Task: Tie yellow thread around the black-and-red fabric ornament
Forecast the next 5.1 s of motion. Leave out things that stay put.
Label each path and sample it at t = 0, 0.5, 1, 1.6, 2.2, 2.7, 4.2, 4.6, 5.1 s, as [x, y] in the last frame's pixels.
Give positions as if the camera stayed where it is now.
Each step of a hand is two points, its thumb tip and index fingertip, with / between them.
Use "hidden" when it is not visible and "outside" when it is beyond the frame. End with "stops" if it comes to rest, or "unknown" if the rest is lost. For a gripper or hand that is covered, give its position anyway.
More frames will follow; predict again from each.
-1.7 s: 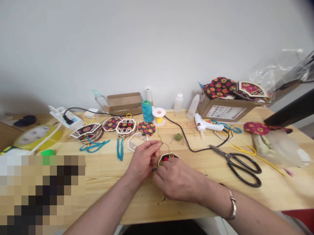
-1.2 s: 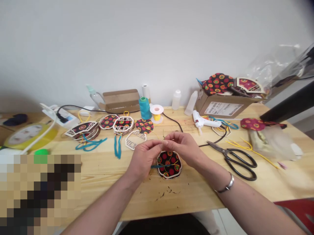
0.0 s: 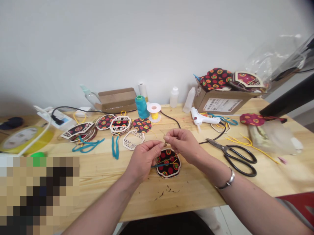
left hand: [165, 143]/[166, 145] [164, 144]/[165, 144] [164, 143]/[165, 146] [161, 142]/[161, 145] [160, 142]/[162, 144] [171, 152]/[172, 155] [164, 144]/[166, 142] [165, 145]/[166, 143] [163, 144]/[163, 143]
right hand: [163, 137]/[168, 142] [163, 138]/[167, 143] [162, 141]/[166, 144] [166, 136]/[168, 141] [170, 133]/[170, 138] [167, 132]/[171, 137] [163, 140]/[166, 145] stops

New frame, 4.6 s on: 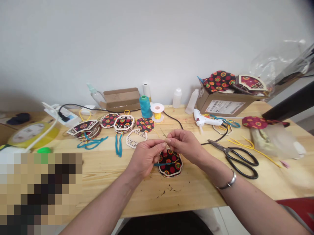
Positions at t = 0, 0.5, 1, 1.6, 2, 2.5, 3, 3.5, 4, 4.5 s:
thin yellow-green thread: [166, 140] [165, 140] [162, 139] [160, 139] [164, 139] [167, 140] stops
left hand: [168, 144]/[169, 143] [166, 143]/[166, 143] [162, 139]/[162, 140] [161, 138]/[158, 141] [165, 141]/[165, 142] [168, 143]/[168, 145] [168, 142]/[169, 144] [167, 143]/[168, 144] [167, 143]/[168, 146] [162, 140]/[163, 143]
right hand: [165, 139]/[168, 143] [165, 139]/[167, 143] [168, 140]/[170, 146] [160, 165]/[163, 166] [164, 139]/[165, 138] [166, 138]/[169, 142] [168, 138]/[170, 142] [166, 138]/[168, 143] [167, 140]/[168, 145] [172, 134]/[171, 138]

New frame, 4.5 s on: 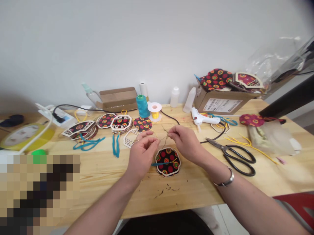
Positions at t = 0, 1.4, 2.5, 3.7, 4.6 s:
left hand: [159, 140]/[160, 143] [164, 143]/[167, 141] [164, 144]/[166, 143] [159, 138]/[158, 139] [165, 143]/[166, 143]
right hand: [170, 133]/[169, 138] [164, 139]/[166, 143] [162, 140]/[165, 143] [161, 148]/[162, 153] [162, 138]/[165, 141]

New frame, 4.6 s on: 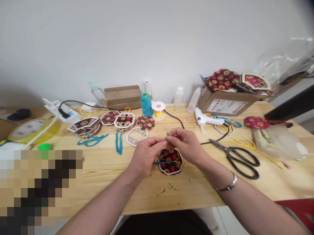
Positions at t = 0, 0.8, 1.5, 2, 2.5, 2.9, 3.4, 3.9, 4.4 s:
left hand: [168, 142]/[169, 142] [170, 142]/[170, 143] [172, 146]/[172, 148] [168, 142]/[168, 144] [167, 142]/[170, 143] [162, 138]/[163, 142] [171, 149]/[172, 152] [170, 143]/[168, 137] [167, 142]/[169, 143]
right hand: [166, 137]/[169, 140] [167, 137]/[172, 141] [168, 136]/[173, 140] [167, 134]/[167, 141] [167, 139]/[170, 144] [172, 133]/[173, 138] [170, 131]/[173, 137] [166, 138]/[170, 143] [166, 139]/[170, 143]

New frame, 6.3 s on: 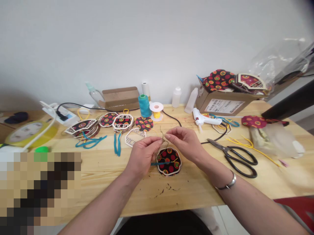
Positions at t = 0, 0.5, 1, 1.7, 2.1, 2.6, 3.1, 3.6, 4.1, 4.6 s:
left hand: [164, 140]/[164, 141] [168, 143]/[170, 144] [168, 143]/[168, 144] [170, 146]/[170, 150] [167, 143]/[168, 144] [167, 144]/[169, 146] [167, 143]/[168, 146] [163, 140]/[164, 140] [168, 148]/[169, 151] [168, 146]/[165, 138]
right hand: [165, 136]/[166, 138] [165, 137]/[169, 140] [167, 134]/[170, 140] [166, 133]/[168, 141] [163, 140]/[167, 143] [165, 138]/[169, 143] [164, 140]/[168, 145] [169, 137]/[171, 142] [168, 134]/[170, 139] [166, 137]/[171, 143]

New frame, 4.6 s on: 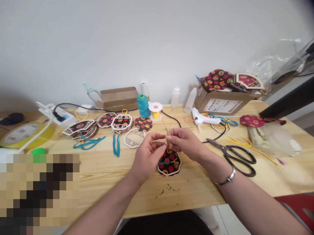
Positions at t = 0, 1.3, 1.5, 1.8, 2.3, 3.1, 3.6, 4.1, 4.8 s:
left hand: [167, 146]/[164, 138] [163, 141]/[162, 142] [161, 139]/[161, 140] [161, 139]/[159, 138] [160, 137]/[158, 138] [164, 141]/[164, 143] stops
right hand: [165, 137]/[171, 143] [166, 137]/[169, 145] [166, 138]/[172, 146] [161, 146]/[162, 152] [161, 151]/[168, 157] [164, 136]/[166, 139] [164, 135]/[168, 140] [165, 136]/[169, 142] [163, 137]/[166, 143]

